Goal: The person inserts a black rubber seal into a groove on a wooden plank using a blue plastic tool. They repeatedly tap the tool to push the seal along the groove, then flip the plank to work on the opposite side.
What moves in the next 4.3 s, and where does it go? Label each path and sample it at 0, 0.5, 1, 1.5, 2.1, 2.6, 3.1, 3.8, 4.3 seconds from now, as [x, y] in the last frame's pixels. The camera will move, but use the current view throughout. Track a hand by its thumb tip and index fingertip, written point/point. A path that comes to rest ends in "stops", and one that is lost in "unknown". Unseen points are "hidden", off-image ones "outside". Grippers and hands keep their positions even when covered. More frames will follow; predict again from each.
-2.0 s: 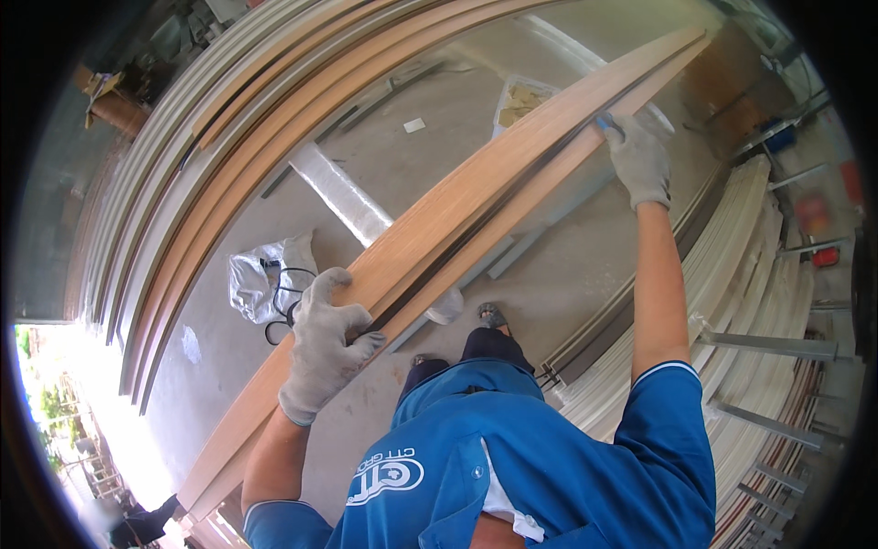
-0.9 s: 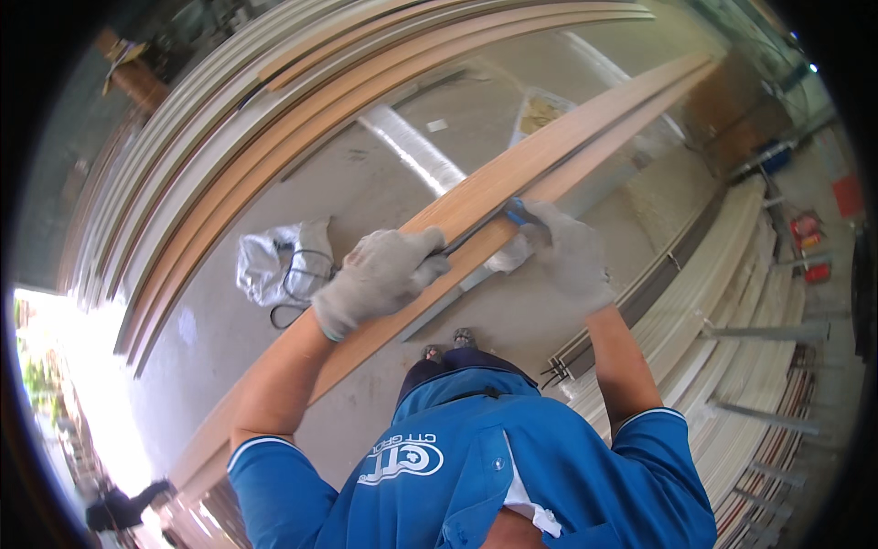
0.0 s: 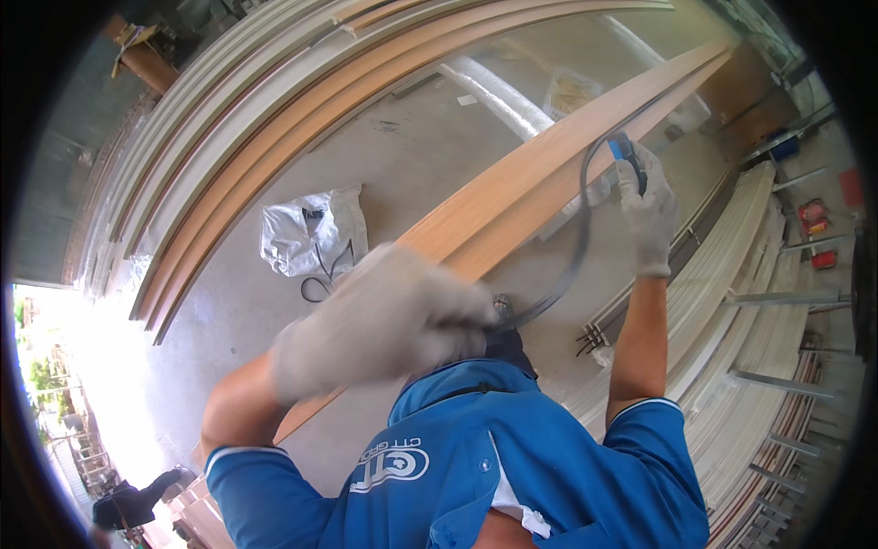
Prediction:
blue and black hand tool: [626, 154] [442, 284] [544, 234] [617, 139] [464, 266] [557, 282] [504, 301] [268, 438] [281, 453]
black rubber seal strip: [582, 240] [506, 218] [475, 244] [503, 227] [482, 233] [380, 276] [304, 374] [303, 403] [310, 403]
left hand: [443, 327]/[442, 319] [393, 291]/[387, 291] [399, 309]/[388, 307] [409, 317]/[395, 319] [422, 304]/[409, 308] [280, 332]/[281, 326] [180, 415]/[177, 408] [238, 450]/[235, 441] [250, 453]/[255, 446]
right hand: [619, 160]/[630, 146] [449, 290]/[444, 261] [533, 245]/[539, 219] [616, 139]/[626, 137] [477, 285]/[481, 264] [554, 286]/[563, 262] [479, 314]/[495, 282] [285, 432]/[266, 425] [290, 447]/[267, 438]

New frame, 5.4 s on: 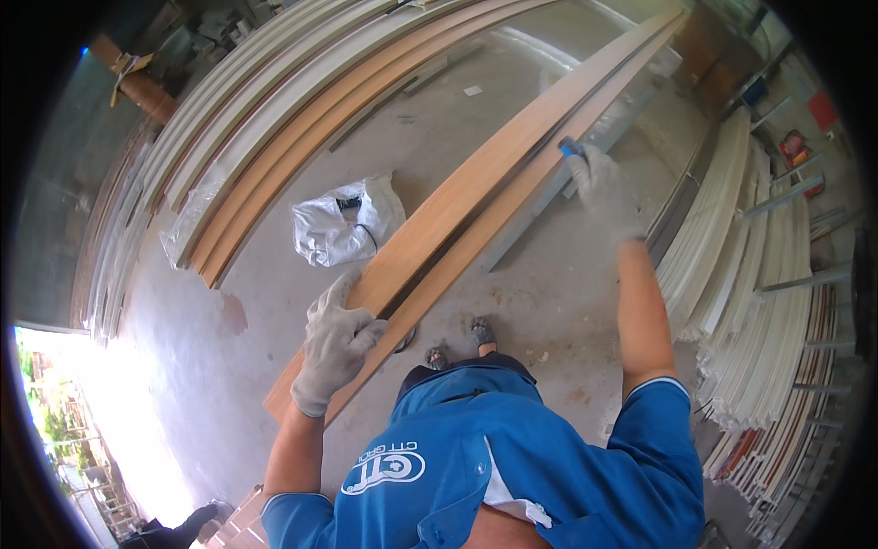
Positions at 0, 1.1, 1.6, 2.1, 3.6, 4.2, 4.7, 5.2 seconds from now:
blue and black hand tool: [571, 151] [548, 165] [564, 143] [510, 198] [341, 383] [400, 308] [527, 198] [513, 209]
black rubber seal strip: [473, 220] [460, 239] [462, 233] [448, 253] [331, 392] [367, 350] [390, 321] [387, 338]
left hand: [382, 329]/[376, 328] [382, 336]/[373, 334] [373, 333]/[370, 330] [380, 327]/[367, 330] [294, 435]/[288, 436] [293, 439]/[299, 436] [303, 433]/[302, 434] [310, 444]/[309, 441]
right hand: [565, 157]/[580, 147] [553, 165]/[561, 153] [563, 145]/[572, 137] [512, 207]/[521, 195] [345, 391]/[323, 370] [388, 326]/[401, 295] [518, 202]/[538, 187] [506, 209]/[523, 190]

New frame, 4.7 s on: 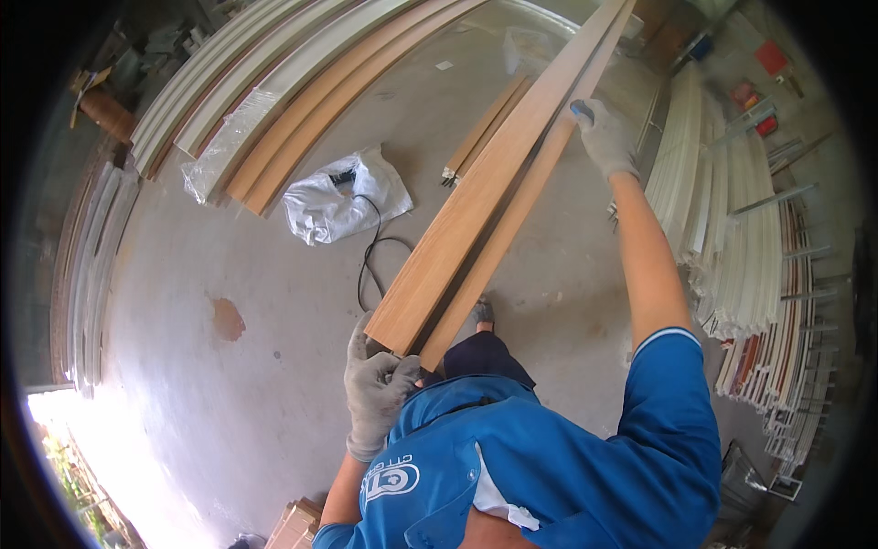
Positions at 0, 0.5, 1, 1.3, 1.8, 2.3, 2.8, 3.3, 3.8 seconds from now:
blue and black hand tool: [580, 110] [570, 119] [522, 200] [489, 268] [589, 90] [569, 131] [500, 254] [437, 343] [459, 312]
black rubber seal strip: [505, 203] [501, 222] [484, 245] [491, 227] [520, 179] [495, 228] [467, 274] [469, 257] [476, 247]
left hand: [416, 361]/[410, 367] [429, 371]/[426, 368] [429, 369]/[429, 364] [426, 368]/[422, 362] [409, 370]/[404, 371] [418, 372]/[414, 375] [426, 368]/[425, 365] [422, 362]/[418, 362] [414, 358]/[408, 358]
right hand: [578, 111]/[585, 103] [568, 117]/[573, 106] [520, 204]/[525, 182] [488, 269]/[492, 239] [588, 88]/[593, 85] [566, 131]/[570, 119] [500, 262]/[504, 238] [442, 357]/[446, 326] [459, 329]/[466, 302]

